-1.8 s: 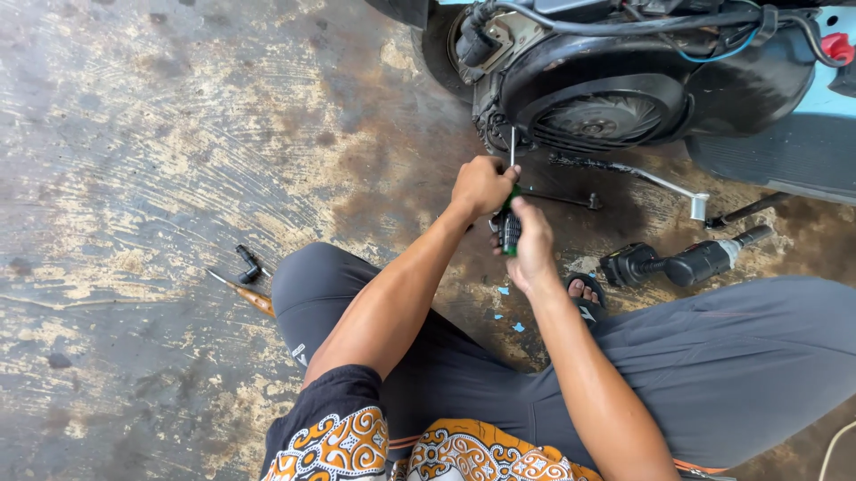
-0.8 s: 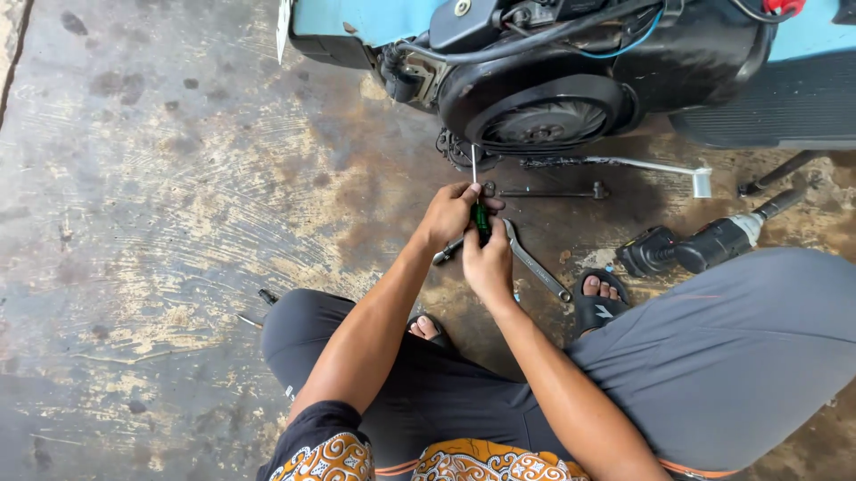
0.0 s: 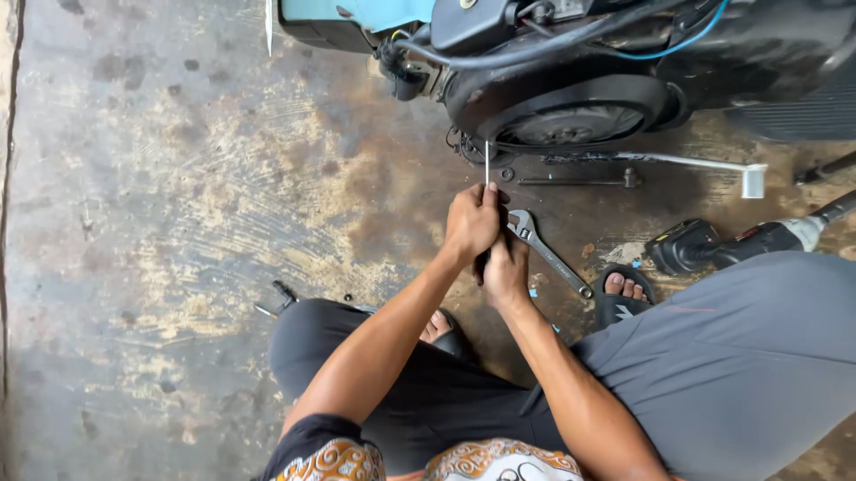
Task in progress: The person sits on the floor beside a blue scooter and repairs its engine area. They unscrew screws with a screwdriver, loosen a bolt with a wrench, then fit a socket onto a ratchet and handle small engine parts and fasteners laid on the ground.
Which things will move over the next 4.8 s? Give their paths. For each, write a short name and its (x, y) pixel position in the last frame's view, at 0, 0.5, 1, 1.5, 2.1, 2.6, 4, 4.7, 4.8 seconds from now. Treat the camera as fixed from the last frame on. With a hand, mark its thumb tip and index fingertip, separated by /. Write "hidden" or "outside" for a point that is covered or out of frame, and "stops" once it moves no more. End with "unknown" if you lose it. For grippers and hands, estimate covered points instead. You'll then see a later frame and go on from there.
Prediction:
green and black screwdriver: (488, 203) (501, 217) (539, 226) (560, 236) (525, 234) (478, 249) (430, 257) (600, 229) (612, 233)
small dark screw: hidden hidden hidden hidden hidden hidden (343, 264) (519, 178) (533, 169)
left hand: (492, 187)/(506, 203) (518, 195)/(515, 204) (561, 203)/(557, 213) (574, 210)/(578, 240) (538, 223)/(542, 233) (464, 234)/(458, 242) (351, 271)/(344, 273) (519, 174)/(515, 172) (528, 164)/(529, 164)
right hand: (498, 232)/(477, 245) (626, 156)/(599, 173) (741, 60)/(792, 31) (756, 79)/(783, 61) (681, 106)/(737, 80) (481, 278)/(476, 263) (435, 276)/(430, 254) (596, 248)/(589, 223) (605, 250)/(600, 227)

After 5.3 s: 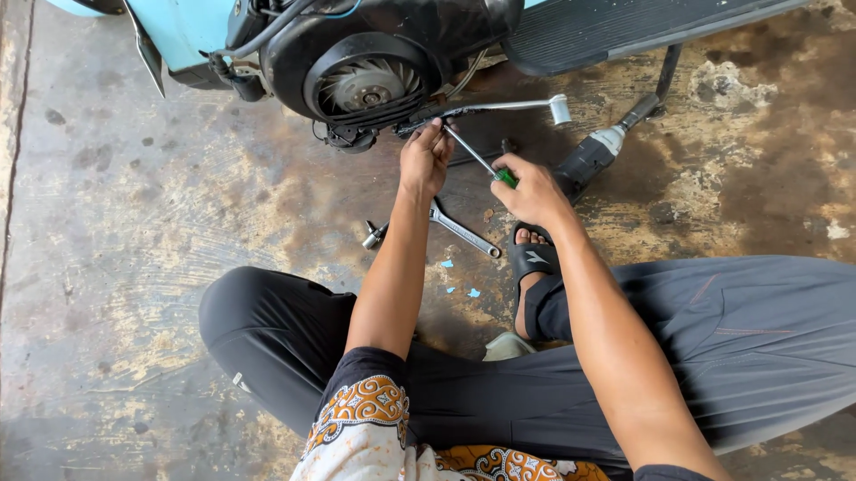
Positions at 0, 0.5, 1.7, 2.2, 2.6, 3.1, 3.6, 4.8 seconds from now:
green and black screwdriver: (499, 174) (497, 173) (474, 154) (474, 151) (470, 149) (469, 148) (463, 150) (461, 155)
small dark screw: (443, 124) (444, 121) (442, 101) (443, 99) (438, 101) (438, 95) (440, 99) (440, 90)
left hand: (433, 122)/(428, 129) (436, 120)/(436, 124) (442, 104)/(437, 102) (443, 105)/(440, 102) (437, 104)/(437, 101) (439, 104)/(440, 96) (437, 109)/(440, 105) (450, 112)/(452, 117)
right hand: (496, 186)/(492, 172) (488, 186)/(488, 167) (466, 167)/(469, 148) (468, 160)/(470, 144) (461, 159)/(465, 143) (466, 162)/(470, 143) (454, 148)/(451, 142) (458, 165)/(468, 167)

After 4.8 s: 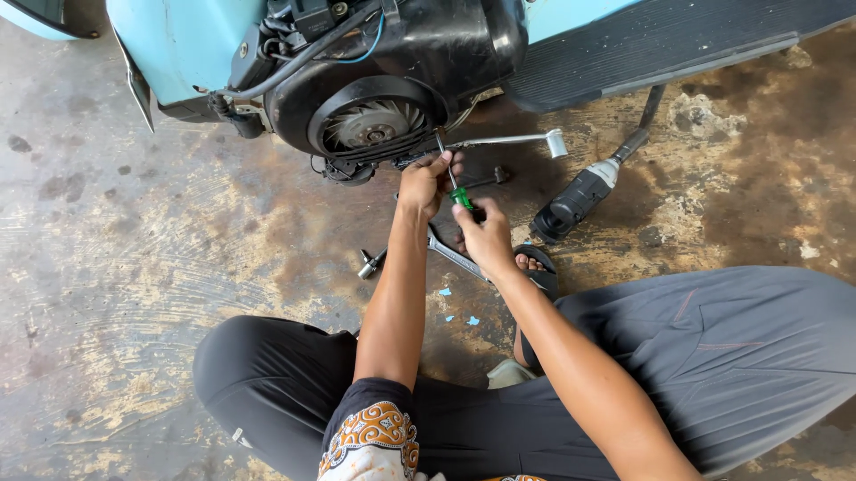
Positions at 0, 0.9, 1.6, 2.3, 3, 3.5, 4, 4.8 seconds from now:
left hand: (446, 151)/(447, 155) (453, 154)/(454, 155) (449, 146)/(444, 151) (460, 97)/(460, 87) (453, 121)/(466, 103) (452, 106)/(459, 95) (448, 111)/(463, 100) (450, 111)/(467, 98)
right hand: (457, 206)/(466, 207) (464, 206)/(470, 209) (459, 206)/(467, 208) (452, 225)/(476, 206) (455, 224)/(473, 209) (461, 217)/(466, 220) (458, 223)/(472, 216) (453, 224)/(479, 217)

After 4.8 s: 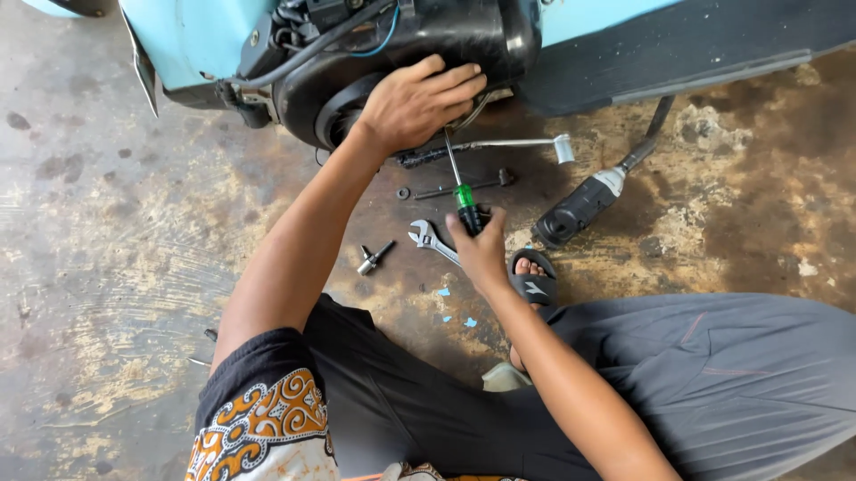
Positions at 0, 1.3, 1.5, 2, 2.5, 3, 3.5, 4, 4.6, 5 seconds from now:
green and black screwdriver: (463, 194) (460, 195) (462, 200) (453, 203) (465, 206) (462, 200) (463, 213) (461, 211) (463, 204) (463, 200)
left hand: (454, 105)/(471, 92) (450, 119)/(490, 87) (457, 137)/(483, 85) (498, 125)/(527, 59) (470, 96)/(514, 51) (433, 125)/(455, 66) (491, 116)/(529, 70) (485, 114)/(523, 70) (392, 196)/(391, 187) (385, 201)/(378, 185)
right hand: (452, 219)/(479, 213) (450, 221)/(469, 204) (461, 222)/(459, 222) (442, 228)/(460, 215) (462, 223)/(461, 222) (474, 211)/(462, 220) (456, 230)/(475, 209) (471, 215)/(458, 217) (462, 216)/(457, 227) (453, 221)/(470, 208)

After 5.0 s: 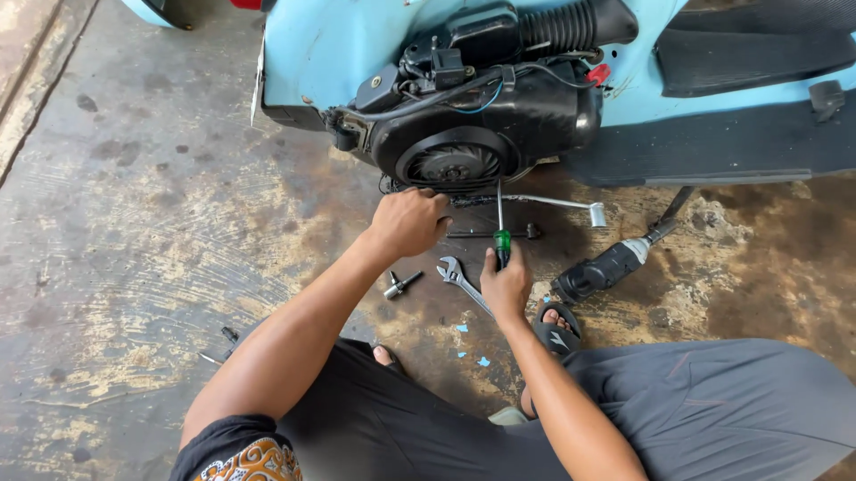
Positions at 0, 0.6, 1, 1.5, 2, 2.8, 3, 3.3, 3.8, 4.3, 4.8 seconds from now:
left hand: (443, 223)/(437, 208) (445, 230)/(437, 224) (447, 234)/(437, 232) (445, 237)/(438, 231) (441, 242)/(437, 232) (441, 249)/(440, 239) (441, 246)/(441, 238) (438, 246)/(437, 237) (439, 242)/(440, 237) (437, 244)/(438, 244) (430, 251)/(428, 250)
right hand: (490, 253)/(506, 244) (490, 240)/(505, 234) (522, 231)/(501, 232) (515, 225)/(501, 234) (518, 228)/(497, 229) (483, 237)/(502, 229) (511, 222)/(493, 241) (489, 232)/(499, 232) (493, 231)/(509, 231) (522, 226)/(501, 227) (506, 231)/(501, 234)

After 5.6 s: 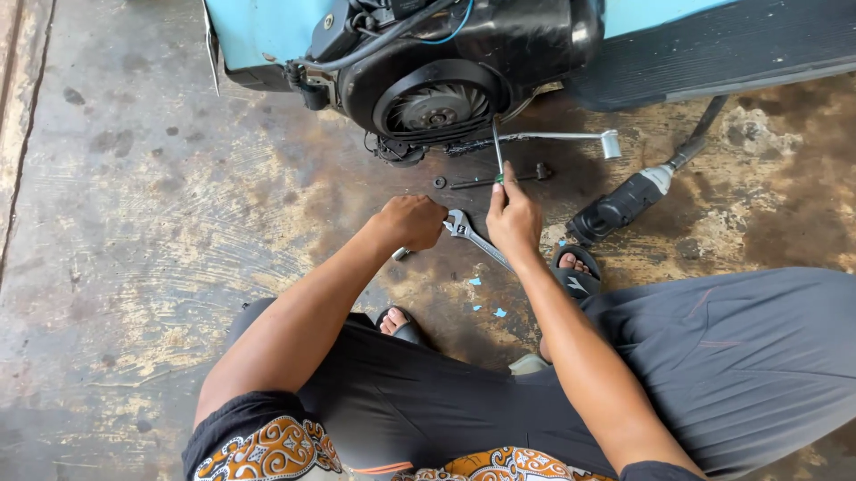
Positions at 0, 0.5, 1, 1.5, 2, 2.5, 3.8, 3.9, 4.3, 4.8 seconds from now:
green and black screwdriver: (502, 179) (506, 184) (503, 180) (504, 183) (504, 181) (507, 184) (468, 254) (471, 253) (468, 255) (463, 262)
left hand: (438, 227)/(425, 230) (428, 227)/(423, 231) (426, 229)/(424, 230) (435, 229)/(428, 226) (420, 224)/(421, 225) (428, 228)/(431, 224) (408, 237)/(402, 229) (401, 238)/(397, 230) (397, 224)/(393, 220) (395, 179)/(390, 173)
right hand: (497, 191)/(502, 166) (513, 187)/(509, 172) (515, 175)/(507, 165) (502, 194)/(516, 163) (512, 183)/(507, 170) (507, 193)/(503, 176) (472, 277)/(471, 263) (472, 276)/(472, 266) (466, 266)/(468, 253) (465, 211)/(461, 204)

